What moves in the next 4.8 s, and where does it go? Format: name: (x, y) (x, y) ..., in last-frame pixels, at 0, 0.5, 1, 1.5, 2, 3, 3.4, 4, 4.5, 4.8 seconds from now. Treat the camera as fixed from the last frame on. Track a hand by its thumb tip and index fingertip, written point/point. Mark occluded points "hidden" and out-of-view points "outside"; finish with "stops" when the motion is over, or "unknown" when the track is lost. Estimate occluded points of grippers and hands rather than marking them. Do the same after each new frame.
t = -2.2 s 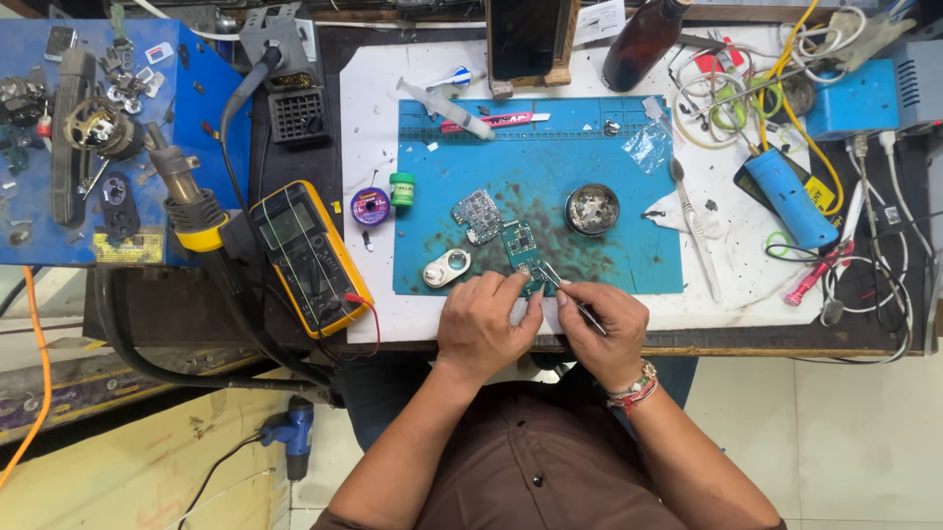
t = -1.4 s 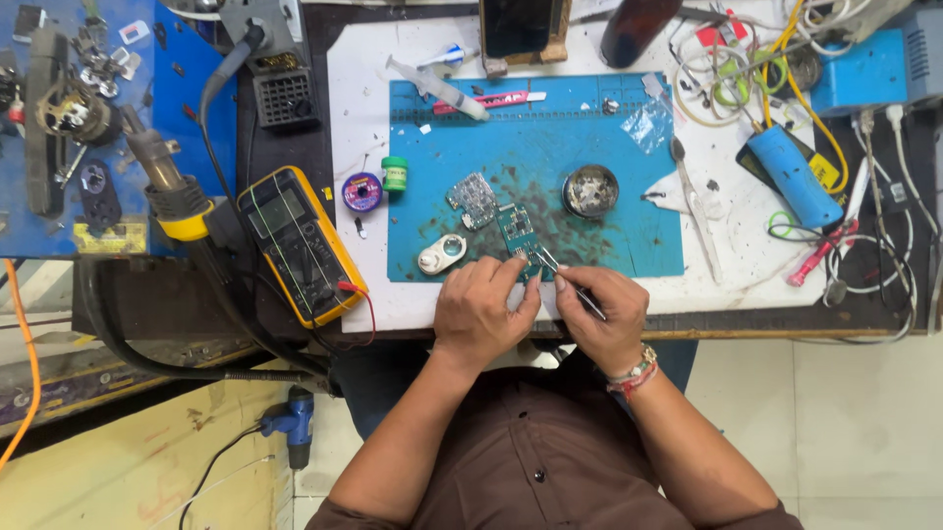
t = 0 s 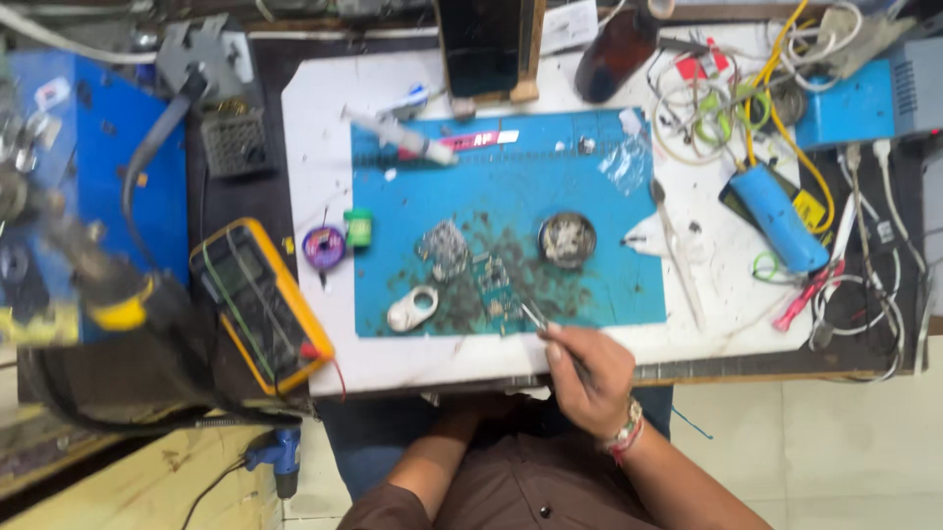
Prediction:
green circuit board: (497, 291) (497, 291) (497, 291) (459, 172) (457, 160) (468, 146) stops
metal tweezers: (553, 342) (560, 351) (566, 264) (567, 271) (553, 263) stops
left hand: (513, 375)/(510, 373) (503, 314)/(501, 310) (527, 343)/(525, 335) (507, 263)/(492, 236) (509, 263)/(496, 238) stops
right hand: (557, 345)/(554, 330) (550, 353)/(553, 334) (551, 263)/(551, 245) (549, 258)/(554, 238) (534, 250)/(538, 236) (541, 248)/(549, 229) (542, 245)/(544, 230) stops

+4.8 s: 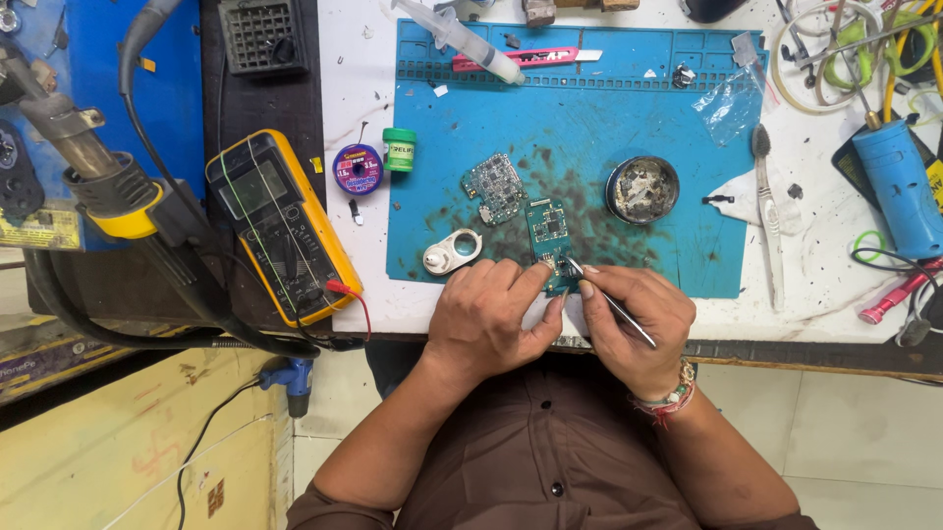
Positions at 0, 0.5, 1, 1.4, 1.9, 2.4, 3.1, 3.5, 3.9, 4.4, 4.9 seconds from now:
green circuit board: (551, 246) (550, 245) (551, 246) (552, 237) (549, 221) stops
metal tweezers: (613, 303) (612, 303) (611, 303) (614, 299) (620, 287) (621, 279) stops
left hand: (555, 301)/(546, 265) (556, 299)/(545, 266) (556, 302)/(546, 264) (556, 297)/(549, 256) (552, 284)/(547, 244) (553, 286)/(545, 251) stops
right hand: (587, 282)/(590, 269) (587, 282)/(592, 269) (586, 280)/(591, 270) (591, 280)/(596, 265) (594, 275)/(603, 256) (595, 263)/(600, 248) stops

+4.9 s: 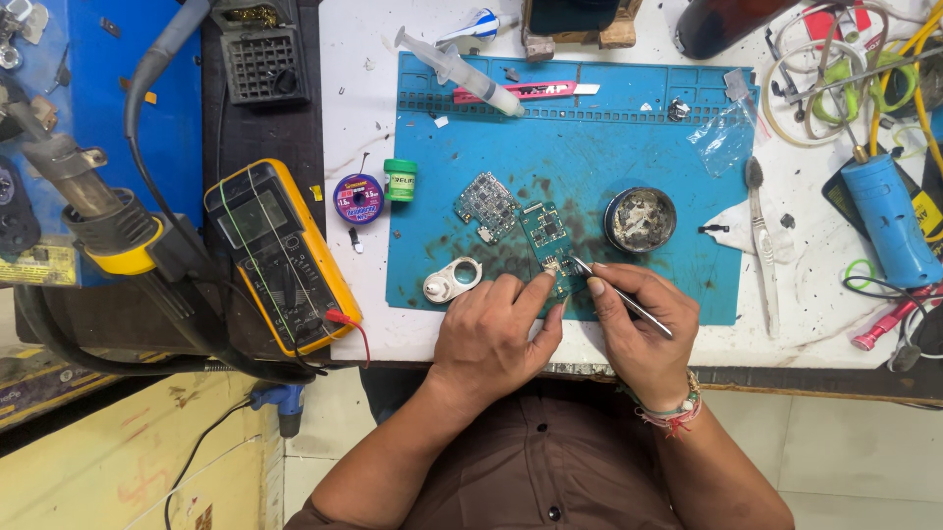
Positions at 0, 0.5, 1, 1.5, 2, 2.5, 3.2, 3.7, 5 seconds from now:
metal tweezers: (622, 296) (622, 296) (623, 297) (622, 298) (617, 297) (725, 280) (795, 165) stops
white toothbrush: (763, 249) (763, 249) (763, 249) (763, 249) (763, 249) (763, 249) (757, 262) (789, 253) (584, 321)
left hand: (557, 311)/(549, 276) (557, 311)/(549, 275) (558, 310)/(551, 275) (558, 311)/(550, 276) (558, 311)/(550, 276) (556, 312)/(547, 274) (538, 329)/(545, 304) (556, 301)/(531, 258) (546, 299)/(529, 271)
right hand: (593, 282)/(598, 267) (595, 282)/(598, 267) (596, 280)/(598, 267) (593, 283)/(596, 267) (592, 283)/(594, 267) (707, 260)/(720, 243) (748, 256)/(779, 240) (777, 283)/(789, 278) (592, 350)/(592, 323)

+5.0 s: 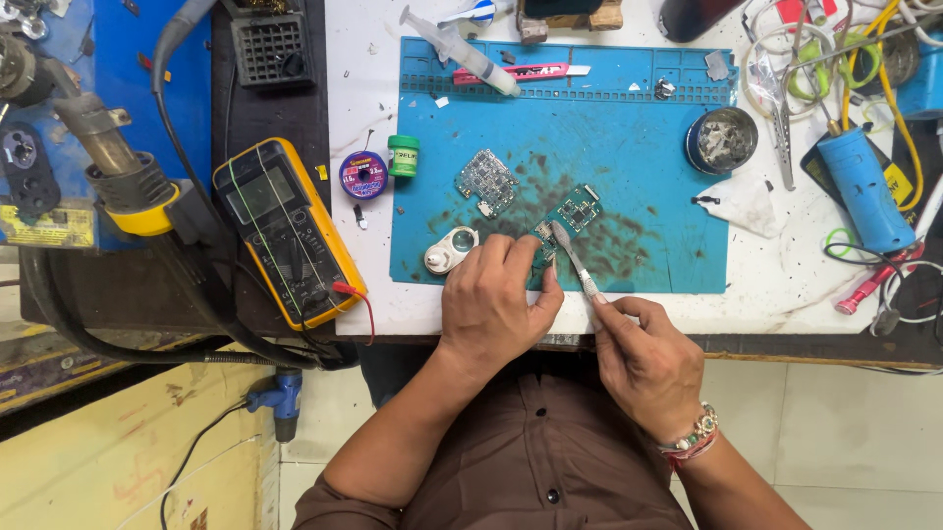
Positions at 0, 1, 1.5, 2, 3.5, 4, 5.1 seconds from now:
white toothbrush: (588, 286) (584, 257) (594, 260) (615, 275) (599, 279) (597, 273) (658, 174)
left hand: (550, 270)/(533, 242) (551, 273)/(535, 244) (551, 270)/(534, 243) (550, 272)/(534, 240) (554, 255)/(547, 219) stops
right hand: (596, 320)/(595, 293) (600, 301)/(593, 276) (616, 309)/(607, 283) (628, 306)/(617, 284) (609, 324)/(602, 289) (610, 324)/(601, 287) (767, 239)/(792, 217)

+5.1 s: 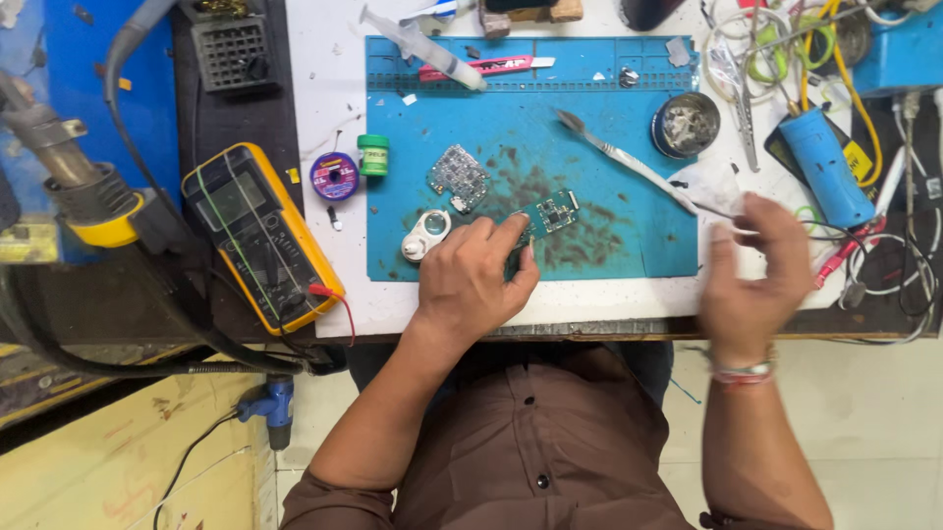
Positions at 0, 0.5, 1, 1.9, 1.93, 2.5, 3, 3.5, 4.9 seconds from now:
green soldering iron: hidden hidden (902, 262) (620, 290) (619, 290) (619, 288) (628, 287) (624, 283) (602, 279)
left hand: (526, 250)/(521, 218) (525, 252)/(513, 220) (521, 250)/(511, 221) (525, 247)/(514, 222) (524, 247)/(513, 222) (525, 247)/(514, 220) (524, 235)/(500, 214) (537, 263)/(531, 245) (550, 266)/(540, 233)

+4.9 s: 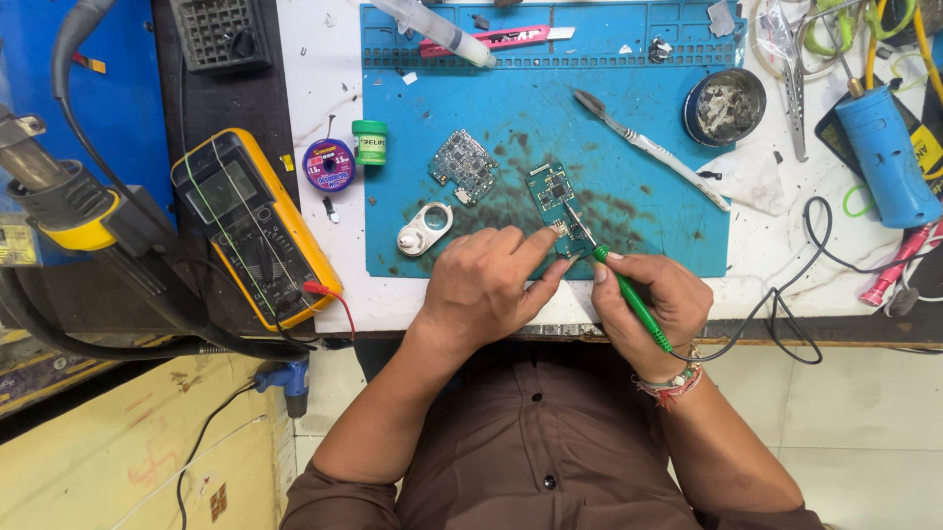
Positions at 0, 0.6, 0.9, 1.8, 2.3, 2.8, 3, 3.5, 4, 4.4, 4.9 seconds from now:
green soldering iron: (622, 283) (625, 284) (622, 283) (641, 284) (616, 294) (613, 292) (613, 294) (627, 293) (614, 294) stops
left hand: (564, 267)/(554, 231) (563, 267)/(553, 233) (562, 267)/(552, 235) (556, 258)/(536, 206) (550, 258)/(522, 223) stops
right hand: (600, 266)/(613, 258) (605, 268)/(618, 262) (603, 267)/(616, 262) (626, 269)/(641, 260) (596, 279)/(609, 274) (592, 279)/(607, 272) (593, 280)/(605, 273) (604, 277)/(620, 275) (594, 280)/(605, 272) stops

